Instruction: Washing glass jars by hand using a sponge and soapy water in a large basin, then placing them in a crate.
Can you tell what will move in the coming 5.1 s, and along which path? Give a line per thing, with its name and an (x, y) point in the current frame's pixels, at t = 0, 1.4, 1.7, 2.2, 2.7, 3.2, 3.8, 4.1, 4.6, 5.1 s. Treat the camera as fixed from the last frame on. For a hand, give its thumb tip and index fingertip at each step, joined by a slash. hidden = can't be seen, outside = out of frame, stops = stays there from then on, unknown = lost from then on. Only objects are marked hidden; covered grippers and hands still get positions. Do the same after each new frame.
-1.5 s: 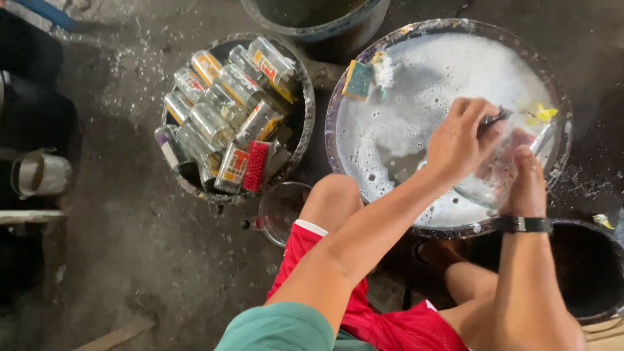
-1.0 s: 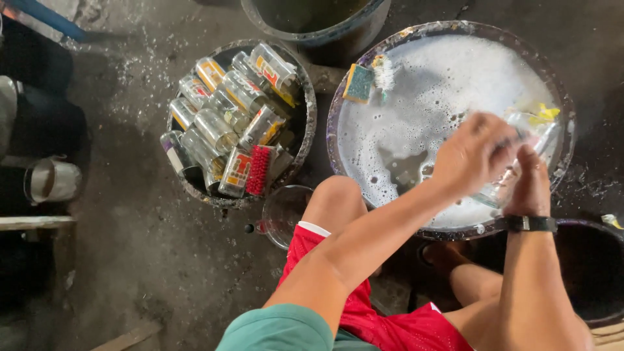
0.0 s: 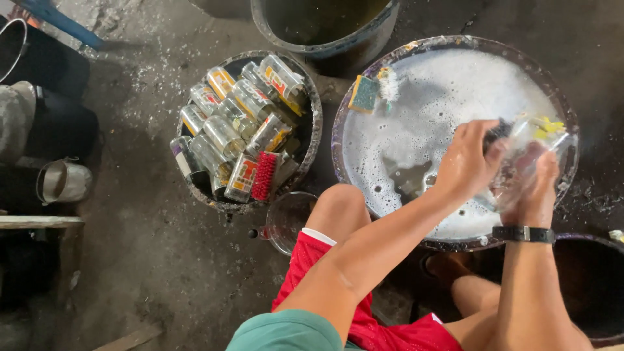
clear glass jar: (527, 161) (521, 166) (506, 174) (505, 180) (508, 172) (513, 172) (517, 175) (507, 177) (481, 157) (500, 158)
dark steel wool scrubber: (497, 135) (508, 176) (494, 188) (489, 197) (497, 169) (462, 156) (435, 146) (393, 165) (495, 138) (497, 114)
left hand: (506, 148)/(502, 128) (492, 190)/(508, 164) (481, 204)/(495, 179) (476, 217)/(491, 189) (493, 185)/(504, 158) (503, 179)/(519, 152) (442, 153)/(432, 137) (406, 174)/(391, 164) (492, 144)/(505, 128) (494, 127)/(498, 110)
right hand: (551, 152)/(529, 141) (528, 158)/(513, 151) (513, 170)/(506, 161) (516, 169)/(495, 169) (525, 168)/(516, 170) (534, 164)/(509, 152) (556, 168)/(535, 152) (537, 169)/(521, 162) (516, 145)/(504, 149) (539, 150)/(509, 138)

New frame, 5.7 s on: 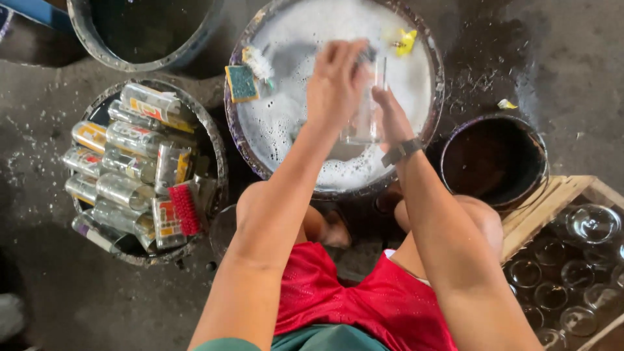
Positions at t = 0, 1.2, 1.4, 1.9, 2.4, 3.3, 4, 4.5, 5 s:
clear glass jar: (365, 99) (370, 94) (366, 97) (351, 96) (354, 95) (368, 104) (372, 102) (367, 85) (370, 85)
dark steel wool scrubber: (365, 56) (346, 84) (327, 87) (324, 89) (325, 94) (325, 88) (361, 100) (333, 70) (350, 80)
left hand: (352, 80)/(356, 62) (349, 92)/(342, 68) (332, 88)/(327, 74) (333, 94)/(322, 73) (338, 102)/(322, 79) (331, 94)/(321, 76) (341, 106)/(338, 76) (343, 91)/(334, 69) (345, 93)/(343, 70)
right hand: (373, 89)/(370, 82) (373, 79)/(357, 78) (383, 72)/(357, 79) (364, 77)/(342, 86) (349, 81)/(351, 75) (376, 75)/(352, 86) (374, 76)/(356, 79) (395, 61)/(380, 66) (368, 66)/(365, 53)

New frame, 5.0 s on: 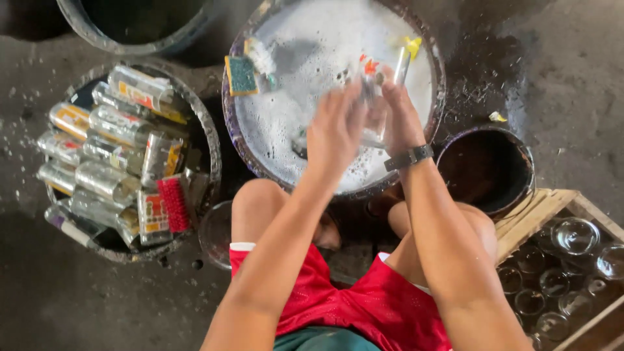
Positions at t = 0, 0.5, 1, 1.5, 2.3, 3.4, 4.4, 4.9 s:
clear glass jar: (382, 96) (376, 92) (365, 102) (371, 96) (383, 92) (383, 102) (385, 119) (362, 134)
dark steel wool scrubber: (365, 91) (351, 88) (347, 70) (361, 90) (354, 103) (365, 120) (293, 139) (302, 107)
left hand: (358, 103)/(358, 80) (358, 102)/(361, 84) (351, 87)/(346, 67) (360, 97)/(357, 73) (358, 110)/(352, 91) (364, 138)/(358, 113) (306, 144)/(294, 142) (310, 115)/(297, 109)
right hand: (383, 78)/(378, 64) (378, 78)/(388, 59) (362, 86)/(382, 55) (363, 87)/(392, 49) (377, 84)/(381, 54) (382, 87)/(380, 80) (387, 97)/(399, 102) (380, 113)/(379, 122)

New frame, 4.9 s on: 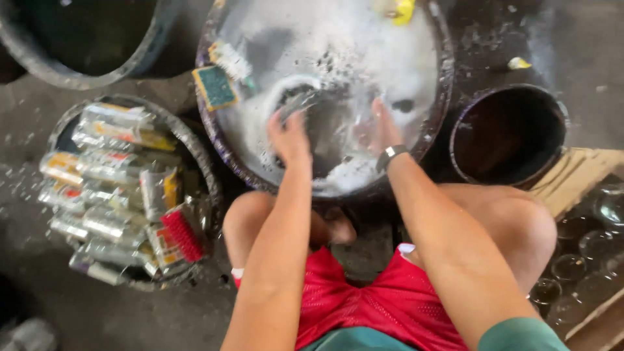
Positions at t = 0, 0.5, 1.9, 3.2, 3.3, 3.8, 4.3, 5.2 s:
clear glass jar: (363, 122) (362, 122) (355, 117) (348, 94) (347, 105) (360, 104) (365, 100) (370, 77)
dark steel wool scrubber: (291, 109) (352, 135) (329, 118) (342, 116) (320, 85) (342, 56) (363, 74) (319, 121)
left hand: (301, 118)/(285, 113) (357, 133)/(354, 118) (342, 117)/(331, 103) (340, 118)/(326, 96) (328, 99)/(313, 77) (344, 75)/(335, 55) (358, 85)/(349, 68) (347, 127)/(336, 117)
right hand: (380, 98)/(380, 103) (372, 99)/(373, 103) (380, 99)/(352, 88) (369, 66)/(347, 56) (378, 73)/(344, 60) (370, 80)/(353, 54) (376, 70)/(355, 55) (401, 38)/(360, 55)

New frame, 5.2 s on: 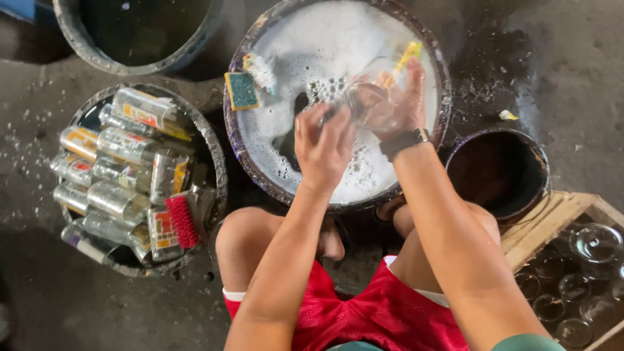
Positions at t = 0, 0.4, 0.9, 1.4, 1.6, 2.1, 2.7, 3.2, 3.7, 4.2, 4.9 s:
clear glass jar: (382, 88) (390, 73) (360, 93) (352, 104) (352, 98) (342, 110) (341, 108) (352, 93) (365, 105) (363, 97) (381, 92)
dark steel wool scrubber: (336, 112) (332, 114) (327, 95) (317, 63) (317, 93) (309, 117) (323, 122) (317, 112) (328, 108) (325, 78) (339, 95)
left hand: (359, 123)/(352, 109) (340, 118)/(329, 98) (329, 97)/(324, 77) (322, 67)/(319, 49) (318, 92)/(319, 77) (312, 108)/(313, 98) (314, 99)/(324, 96) (329, 110)/(317, 88) (336, 106)/(333, 86) (337, 100)/(335, 76) (338, 105)/(340, 83)
right hand: (411, 58)/(375, 71) (410, 52)/(391, 60) (355, 75)/(351, 83) (359, 82)/(343, 87) (365, 73)/(347, 75) (327, 119)/(362, 69) (333, 90)/(355, 64) (334, 101)/(355, 68) (372, 84)/(362, 84) (380, 83)/(360, 74) (388, 70)/(371, 73)

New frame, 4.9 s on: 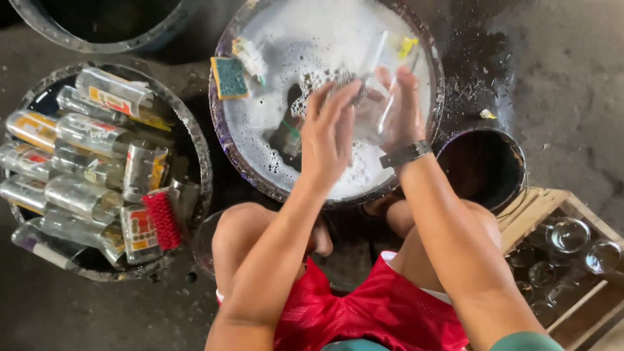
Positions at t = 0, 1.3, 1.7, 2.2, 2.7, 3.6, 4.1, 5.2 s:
clear glass jar: (386, 90) (381, 86) (373, 96) (404, 73) (395, 78) (356, 127) (352, 126) (397, 123)
dark steel wool scrubber: (349, 92) (305, 107) (363, 89) (357, 135) (353, 109) (269, 135) (326, 122) (273, 125)
left hand: (346, 102)/(351, 79) (321, 115)/(312, 92) (357, 98)/(368, 67) (361, 140)/(365, 114) (359, 117)/(356, 103) (285, 142)/(268, 134) (342, 132)/(335, 111) (275, 138)/(273, 122)
right hand: (398, 67)/(373, 70) (377, 74)/(411, 45) (398, 74)/(376, 59) (442, 53)/(393, 50) (420, 64)/(402, 68) (364, 116)/(361, 118) (366, 113)/(343, 114) (397, 112)/(397, 115)

